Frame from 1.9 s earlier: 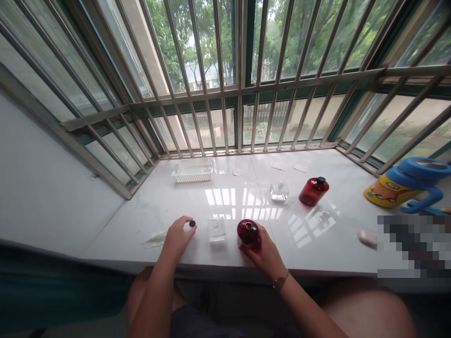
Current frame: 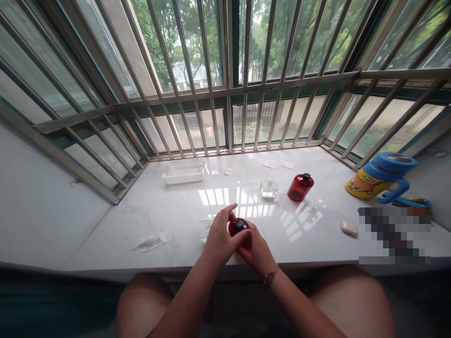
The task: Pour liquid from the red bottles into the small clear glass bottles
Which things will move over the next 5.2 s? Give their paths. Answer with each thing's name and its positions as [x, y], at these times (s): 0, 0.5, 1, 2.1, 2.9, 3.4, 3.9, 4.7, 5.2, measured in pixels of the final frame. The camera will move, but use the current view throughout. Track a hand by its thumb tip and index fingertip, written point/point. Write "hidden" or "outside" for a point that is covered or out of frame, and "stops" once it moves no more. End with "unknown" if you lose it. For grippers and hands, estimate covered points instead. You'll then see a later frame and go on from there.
white spray pump top: [156, 241] [156, 241] [156, 241] [156, 241] [156, 241] [156, 241] [156, 241] [148, 239] [176, 220]
left hand: [244, 230]/[235, 205] [244, 234]/[236, 208] [262, 238]/[247, 208] [239, 229]/[232, 209] [236, 234]/[236, 211] [239, 230]/[234, 212] [234, 231]/[237, 210] [148, 242]/[150, 230] [180, 223]/[172, 215]

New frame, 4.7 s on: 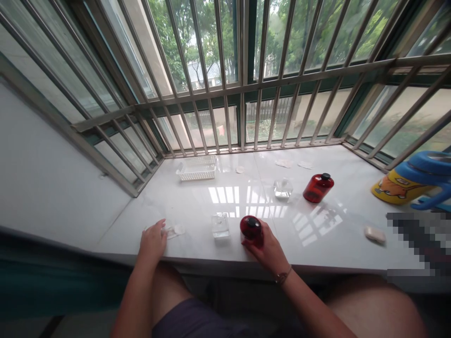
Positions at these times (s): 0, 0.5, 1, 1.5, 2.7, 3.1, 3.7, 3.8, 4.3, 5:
white spray pump top: [165, 229] [192, 212] [213, 212] [217, 220] stops
left hand: [164, 232]/[166, 222] [194, 216]/[186, 209] [216, 216]/[209, 209] [226, 225]/[216, 213] [231, 223]/[222, 213] [231, 223]/[222, 214] [230, 224]/[220, 212] [230, 224]/[224, 216] [230, 223]/[219, 211] [230, 223]/[221, 214]

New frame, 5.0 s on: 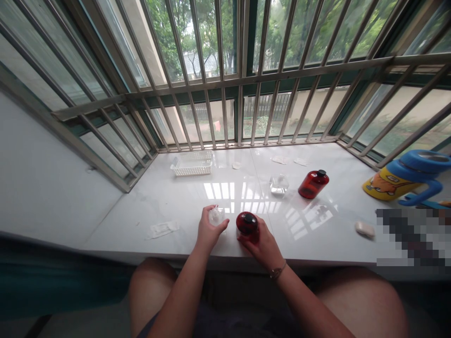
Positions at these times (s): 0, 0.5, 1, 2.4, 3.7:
red bottle: [247, 226] [294, 211] [317, 205] stops
small black cap: [249, 220] [299, 200] [330, 193] [328, 179] [328, 179]
small clear glass bottle: [217, 220] [218, 218] [236, 209] [273, 200] [273, 200]
white spray pump top: [215, 215] [215, 213] [236, 205] [274, 192] [274, 192]
left hand: [226, 220]/[217, 210] [226, 219]/[219, 211] [245, 212]/[240, 209] [226, 235]/[228, 228] [210, 228]/[204, 220]
right hand: [241, 237]/[250, 215] [283, 215]/[299, 202] [305, 207]/[330, 200] [280, 178]/[278, 170] unknown

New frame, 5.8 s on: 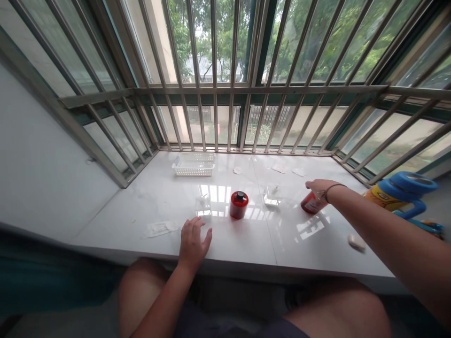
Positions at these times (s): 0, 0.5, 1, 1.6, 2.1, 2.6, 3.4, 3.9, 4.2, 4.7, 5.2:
red bottle: [239, 206] [239, 206] [257, 232] [250, 226] [252, 228] [249, 225] [249, 227] [250, 227] [249, 227] [249, 227] [253, 228]
small black cap: [240, 195] [240, 195] [262, 225] [252, 220] [253, 221] [253, 220] [253, 218] [195, 227] [188, 225] stops
small clear glass bottle: [204, 205] [204, 205] [204, 205] [204, 205] [204, 205] [204, 205] [204, 205] [204, 205] [204, 205] [214, 207] [221, 215]
white spray pump top: [202, 198] [202, 198] [202, 198] [202, 198] [202, 198] [202, 198] [202, 198] [202, 198] [202, 198] [213, 201] [220, 209]
left hand: [208, 230]/[206, 225] [208, 229]/[206, 225] [207, 230]/[206, 226] [238, 231]/[240, 214] [251, 226]/[257, 214] [259, 231]/[250, 214] [257, 221]/[248, 216] [198, 228]/[198, 224] [198, 217]/[191, 208] [213, 204]/[212, 196] [219, 212]/[220, 203]
right hand: [309, 197]/[309, 188] [244, 194]/[243, 185] [251, 233]/[250, 219] [240, 228]/[251, 213] [243, 227]/[252, 215] [239, 230]/[252, 215] [240, 230]/[253, 215] [238, 230]/[252, 215] [238, 230]/[252, 215] [239, 230]/[252, 215] [242, 230]/[256, 215]

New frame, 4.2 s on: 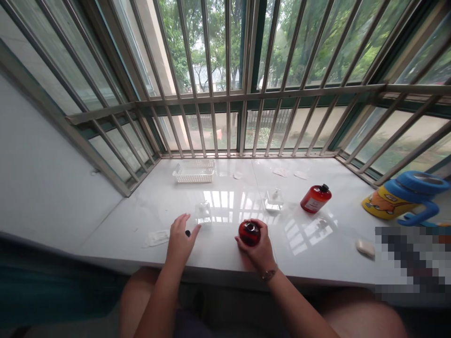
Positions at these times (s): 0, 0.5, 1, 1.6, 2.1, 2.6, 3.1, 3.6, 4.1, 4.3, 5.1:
small clear glass bottle: [203, 214] [213, 214] [220, 222] stops
white spray pump top: [202, 207] [211, 208] [218, 216] [217, 217] [217, 217] [218, 216] [217, 214] [212, 208] [210, 208] [211, 207] [214, 212]
left hand: [198, 224]/[191, 216] [213, 211]/[212, 202] [218, 219]/[220, 210] [222, 220]/[215, 217] [223, 220]/[218, 214] [223, 219]/[217, 215] [221, 216]/[217, 212] [216, 211]/[214, 207] [214, 210]/[212, 207] [215, 210]/[213, 207] [218, 216]/[215, 212]

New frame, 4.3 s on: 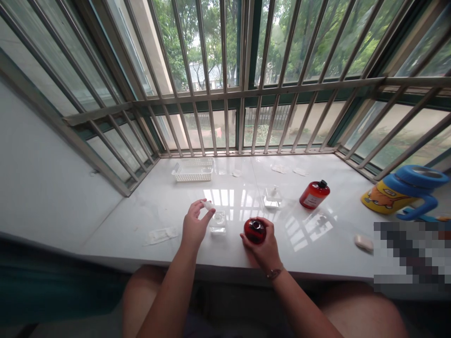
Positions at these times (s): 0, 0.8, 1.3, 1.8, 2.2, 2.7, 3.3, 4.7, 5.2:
white spray pump top: [209, 206] [211, 210] [209, 210] [211, 216] [213, 221] [215, 221] [215, 216] hidden [167, 228]

